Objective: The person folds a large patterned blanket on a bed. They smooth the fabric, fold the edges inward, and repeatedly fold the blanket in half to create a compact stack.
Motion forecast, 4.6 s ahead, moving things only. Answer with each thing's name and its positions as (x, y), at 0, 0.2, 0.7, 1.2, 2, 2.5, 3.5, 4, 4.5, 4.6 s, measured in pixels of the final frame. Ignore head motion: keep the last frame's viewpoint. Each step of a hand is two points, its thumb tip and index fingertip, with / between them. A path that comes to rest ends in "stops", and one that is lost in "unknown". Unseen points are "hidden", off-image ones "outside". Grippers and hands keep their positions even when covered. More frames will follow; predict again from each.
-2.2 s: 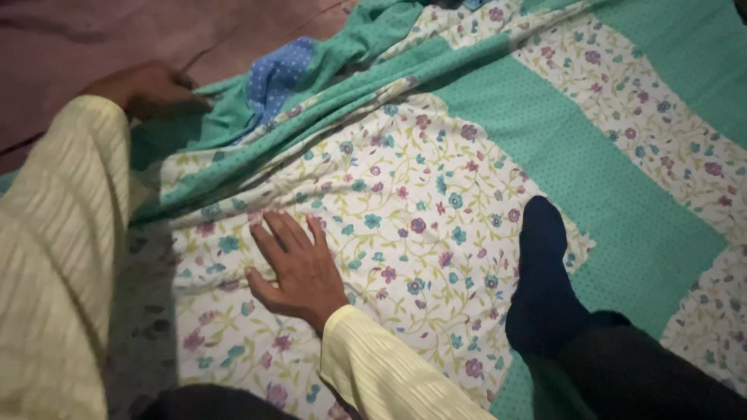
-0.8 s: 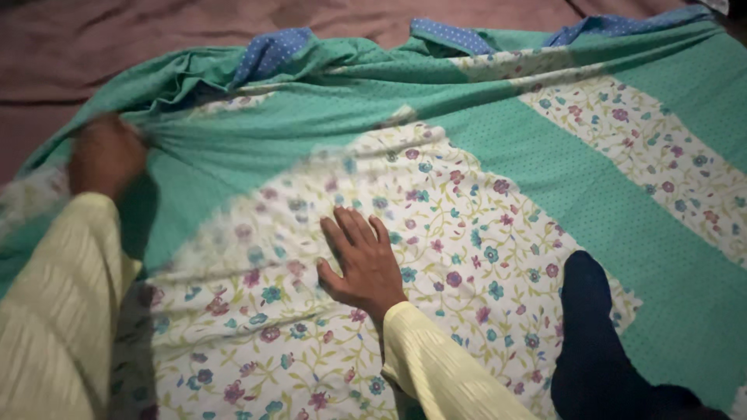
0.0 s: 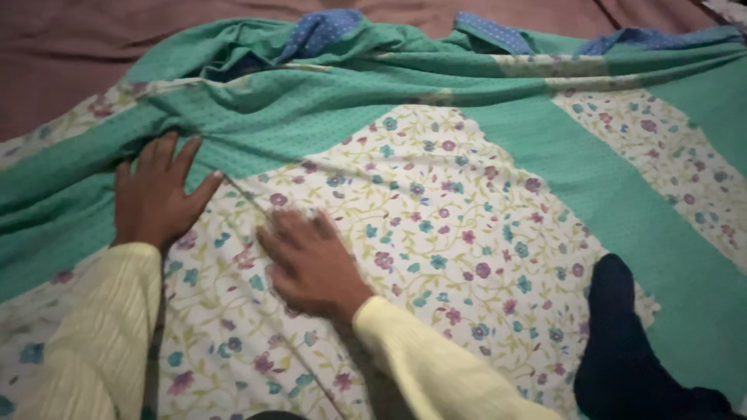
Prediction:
green floral patterned blanket: (397, 216) (377, 219) (305, 240) (226, 257) (192, 231) (208, 223) (325, 235) (382, 236) (470, 248) (473, 252)
left hand: (217, 179)/(193, 141) (174, 188)/(163, 169) (77, 253)/(45, 241) (96, 255)/(44, 231) (92, 257)/(54, 240) (72, 255)/(42, 231) (147, 255)/(115, 231) (130, 252)/(102, 237) (368, 173)/(347, 131) (369, 170)/(347, 131)
right hand: (283, 267)/(272, 222) (223, 267)/(221, 214) (232, 262)/(227, 214) (72, 129)/(82, 111) (20, 7)/(52, 7) (101, 248)/(78, 203) (308, 266)/(318, 213) (404, 251)/(421, 210) stops

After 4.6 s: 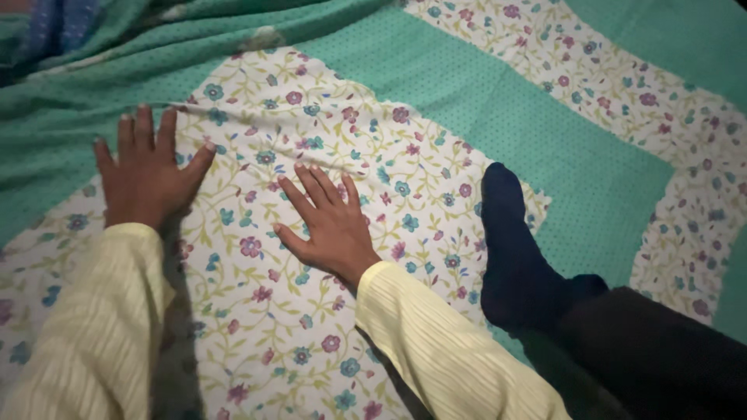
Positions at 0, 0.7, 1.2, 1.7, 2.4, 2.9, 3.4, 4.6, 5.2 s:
green floral patterned blanket: (373, 198) (425, 184) (425, 184) (425, 184) (376, 132) (332, 124) (307, 88) (388, 137) (388, 137)
left hand: (212, 150)/(170, 111) (355, 137)/(350, 115) (396, 68)/(390, 68) (307, 38)/(281, 22) (241, 121)/(212, 93) (257, 111)/(230, 84) (266, 122)/(240, 91) (321, 124)/(306, 83) (359, 87)/(341, 48)
right hand: (278, 228)/(284, 176) (369, 146)/(324, 138) (462, 126)/(412, 114) (476, 146)/(466, 112) (338, 55)/(341, 22) (268, 9)/outside outside (375, 121)/(377, 77) (398, 101)/(402, 37)

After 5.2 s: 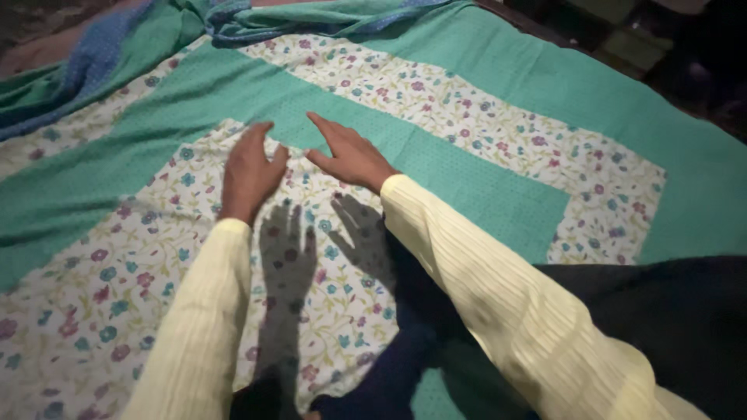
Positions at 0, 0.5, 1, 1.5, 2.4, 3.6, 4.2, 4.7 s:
green floral patterned blanket: (338, 198) (338, 198) (338, 198) (338, 198) (409, 105) (397, 110) (384, 123) (414, 119)
left hand: (282, 149)/(269, 123) (269, 101)/(251, 71) (314, 111)/(300, 84) (314, 62)/(304, 44) outside (264, 91)/(236, 72) (265, 93)/(244, 82) (367, 104)/(360, 83)
right hand: (312, 156)/(313, 112) (339, 110)/(336, 56) (345, 129)/(346, 87) (375, 146)/(376, 116) (374, 157)/(375, 133) (375, 140)/(375, 113) (376, 140)/(376, 111) (400, 133)/(403, 105)

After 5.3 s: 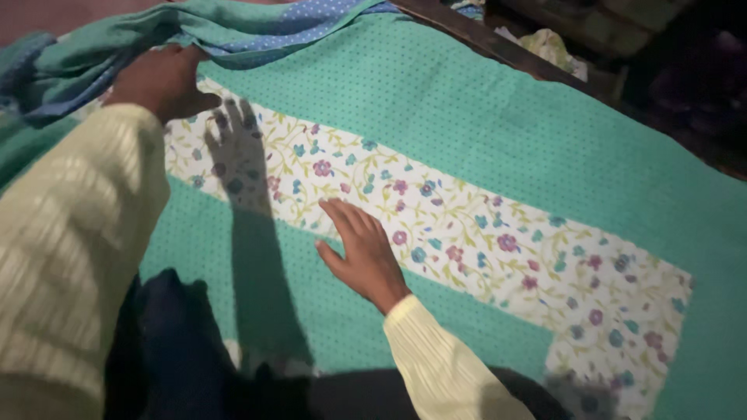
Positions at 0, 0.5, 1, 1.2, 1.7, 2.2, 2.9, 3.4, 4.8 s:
green floral patterned blanket: (373, 210) (343, 159) (342, 126) (322, 122) (295, 107) (296, 115) (296, 122) (312, 145) (317, 157)
left hand: (217, 102)/(208, 54) (225, 12)/outside outside outside outside outside outside (301, 15)/outside (328, 1)/outside
right hand: (319, 244)/(322, 202) (316, 230)/(315, 199) (262, 135)/(269, 92) (252, 53)/(251, 7) (246, 20)/outside (248, 25)/outside (273, 28)/(281, 23) outside (347, 12)/(364, 14)

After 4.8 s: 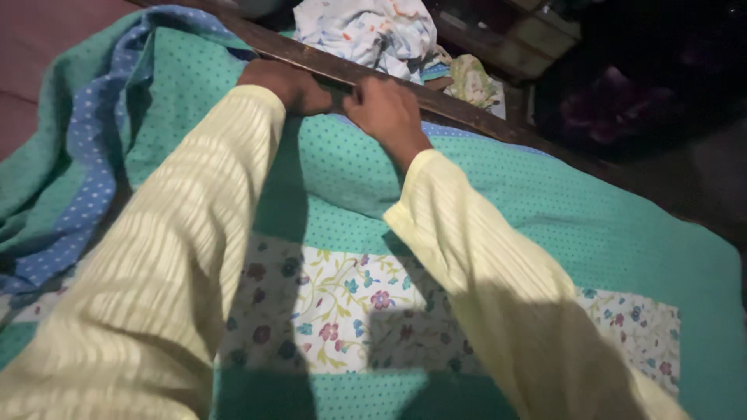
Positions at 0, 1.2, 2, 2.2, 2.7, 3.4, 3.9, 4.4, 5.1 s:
green floral patterned blanket: (338, 257) (389, 275) (296, 317) (294, 285) (276, 270) (245, 274) (150, 234) (153, 226) (73, 178)
left hand: (333, 96)/(315, 66) (316, 134)/(308, 92) outside outside outside (18, 221)/(2, 158) outside outside outside
right hand: (348, 101)/(360, 97) (319, 239)/(337, 197) (145, 385)/(157, 317) (82, 394)/(102, 315) (56, 387)/(47, 313) (57, 250)/(72, 210) (37, 254)/(23, 198) outside outside

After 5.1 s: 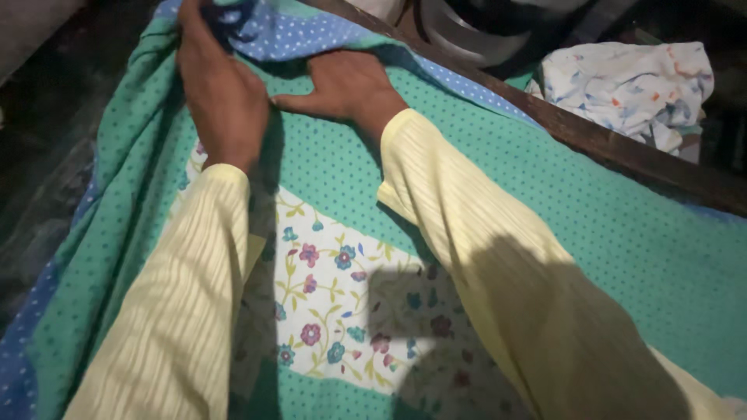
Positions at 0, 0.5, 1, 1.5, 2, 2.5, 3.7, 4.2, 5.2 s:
green floral patterned blanket: (350, 233) (367, 222) (428, 205) (459, 208) (415, 187) (354, 204) (374, 219) (389, 220) (394, 223)
left hand: (229, 65)/(195, 4) (249, 77)/(249, 55) (269, 43)/(250, 27) (262, 52)/(239, 26) (275, 50)/(226, 31) (232, 26)/outside (260, 91)/(250, 73) (241, 73)/(248, 84) (238, 14)/(229, 44)
right hand: (283, 105)/(315, 70) (257, 51)/(296, 42) (269, 42)/(295, 57) (264, 54)/(280, 49) (269, 51)/(287, 38) (272, 6)/(274, 16) (478, 105)/(480, 101) (451, 78)/(456, 83) (386, 78)/(425, 106)

